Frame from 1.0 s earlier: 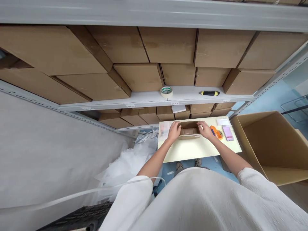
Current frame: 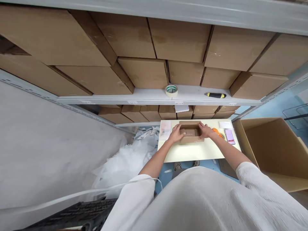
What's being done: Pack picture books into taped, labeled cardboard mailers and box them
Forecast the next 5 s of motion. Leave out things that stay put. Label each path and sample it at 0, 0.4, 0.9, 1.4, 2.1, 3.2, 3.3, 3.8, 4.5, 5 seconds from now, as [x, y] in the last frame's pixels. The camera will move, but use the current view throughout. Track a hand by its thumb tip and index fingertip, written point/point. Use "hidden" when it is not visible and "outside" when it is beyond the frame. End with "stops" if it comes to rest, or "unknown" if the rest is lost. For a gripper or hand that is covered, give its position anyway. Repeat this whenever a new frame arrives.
small pink picture book: [166, 130] [165, 129] [165, 129] [166, 128] [187, 122] [192, 133] [192, 133] [192, 133] [192, 133] hidden
left hand: [183, 133]/[181, 125] [165, 131]/[162, 129] [166, 131]/[161, 129] [166, 132]/[164, 130] [182, 126]/[181, 122] [171, 126]/[172, 124] [171, 128]/[171, 126] [177, 138]/[180, 131] [183, 139]/[181, 131] [182, 131]/[178, 128]
right hand: [199, 139]/[196, 123] [199, 138]/[196, 123] [199, 139]/[196, 123] [200, 138]/[196, 123] [199, 138]/[197, 122] [206, 128]/[208, 122] [209, 127]/[210, 123] [203, 131]/[204, 127] [203, 130]/[201, 123] [201, 127]/[201, 129]

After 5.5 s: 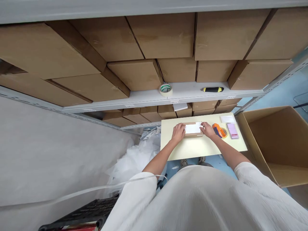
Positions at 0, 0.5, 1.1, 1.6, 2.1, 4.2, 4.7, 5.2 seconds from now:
orange and blue tape dispenser: [219, 131] [219, 129] [219, 130] [205, 121] [193, 124] [195, 126] [191, 126] [189, 125]
right hand: [201, 127]/[200, 126] [213, 130]/[214, 128] [220, 135]/[219, 132] [211, 122]/[211, 119] [198, 125]/[201, 122] [202, 130]/[200, 124] [200, 129]/[199, 124] [199, 128]/[198, 123]

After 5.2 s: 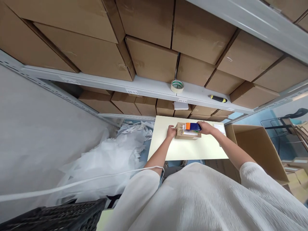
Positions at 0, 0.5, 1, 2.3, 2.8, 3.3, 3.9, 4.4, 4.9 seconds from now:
orange and blue tape dispenser: [193, 127] [193, 127] [197, 128] [204, 132] [205, 134] [212, 125] [198, 94] [198, 94] [198, 91]
left hand: [176, 130]/[174, 127] [179, 129]/[180, 122] [180, 134]/[183, 123] [180, 135]/[183, 124] [180, 134]/[182, 123] [180, 135]/[182, 123] [181, 135]/[183, 124] [181, 135]/[184, 125] [193, 136]/[197, 129]
right hand: [197, 132]/[197, 127] [198, 132]/[197, 127] [204, 132]/[202, 128] [208, 134]/[206, 131] [210, 139]/[208, 135] [217, 126]/[213, 127] [202, 98]/[201, 93] [204, 101]/[204, 94] [221, 142]/[218, 140]

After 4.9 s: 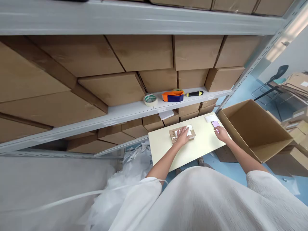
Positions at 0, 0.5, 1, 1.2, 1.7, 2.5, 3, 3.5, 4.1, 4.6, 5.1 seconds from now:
white shipping label: [211, 118] [211, 118] [211, 118] [211, 118] [208, 116] [211, 112] [212, 112] [211, 112] [206, 113] [206, 115] [199, 120]
left hand: [188, 136]/[190, 128] [204, 128]/[205, 123] [207, 126]/[207, 123] [207, 126]/[206, 123] [206, 128]/[205, 125] [209, 116]/[207, 115] [206, 118]/[206, 115] [203, 118]/[202, 115] [198, 118]/[196, 115] [200, 118]/[198, 115] [192, 123]/[187, 119]
right hand: [215, 130]/[213, 129] [222, 120]/[219, 120] [210, 117]/[210, 117] [207, 119]/[208, 118] [207, 119]/[208, 118] [211, 114]/[210, 114] [214, 112]/[213, 113] [220, 112]/[219, 113] [222, 113]/[221, 113] [213, 116]/[212, 114] [202, 120]/[202, 120]

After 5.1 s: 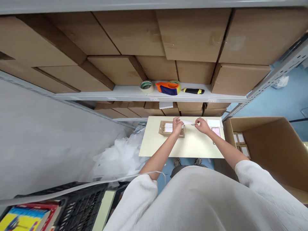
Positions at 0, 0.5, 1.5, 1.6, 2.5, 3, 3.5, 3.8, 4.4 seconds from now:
small cardboard mailer box: [171, 129] [171, 129] [171, 129] [171, 129] [173, 131] [173, 130] [174, 130] [174, 131] [197, 136]
white shipping label: [188, 123] [173, 128] [172, 129] [172, 128] [172, 129] [172, 129] [173, 129] [174, 130] [197, 136]
left hand: [182, 123]/[180, 117] [166, 127]/[166, 124] [165, 129]/[164, 127] [166, 129]/[164, 126] [163, 130]/[168, 127] [169, 134]/[170, 125] [169, 136]/[169, 123] [167, 138]/[172, 123] [187, 141]/[196, 127]
right hand: [196, 125]/[196, 125] [180, 130]/[181, 129] [180, 128]/[181, 124] [180, 128]/[181, 124] [180, 129]/[179, 127] [174, 137]/[176, 126] [179, 137]/[181, 123] [178, 139]/[180, 123] [199, 147]/[205, 130]

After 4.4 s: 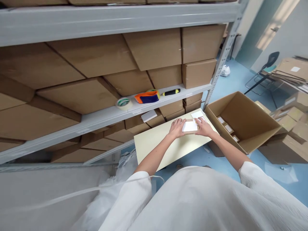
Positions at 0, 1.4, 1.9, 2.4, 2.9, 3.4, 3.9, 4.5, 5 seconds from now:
small cardboard mailer box: [190, 126] [233, 122] [222, 123] [212, 126] [205, 127] [207, 127] [207, 127] [207, 127] hidden
white shipping label: [190, 126] [236, 118] [225, 119] [214, 124] [207, 125] [213, 122] hidden hidden hidden
left hand: [184, 134]/[186, 120] [227, 121]/[233, 117] [220, 122]/[224, 121] [213, 126]/[213, 125] [206, 123]/[206, 123] [213, 121]/[213, 120] [220, 118]/[221, 118] [222, 122]/[223, 121] [197, 130]/[197, 126]
right hand: [195, 134]/[194, 118] [234, 128]/[239, 123] [223, 127]/[227, 125] [212, 130]/[215, 128] [207, 132]/[207, 130] [220, 129]/[219, 128] [232, 125]/[230, 124] [234, 122]/[232, 120] [207, 122]/[204, 122]

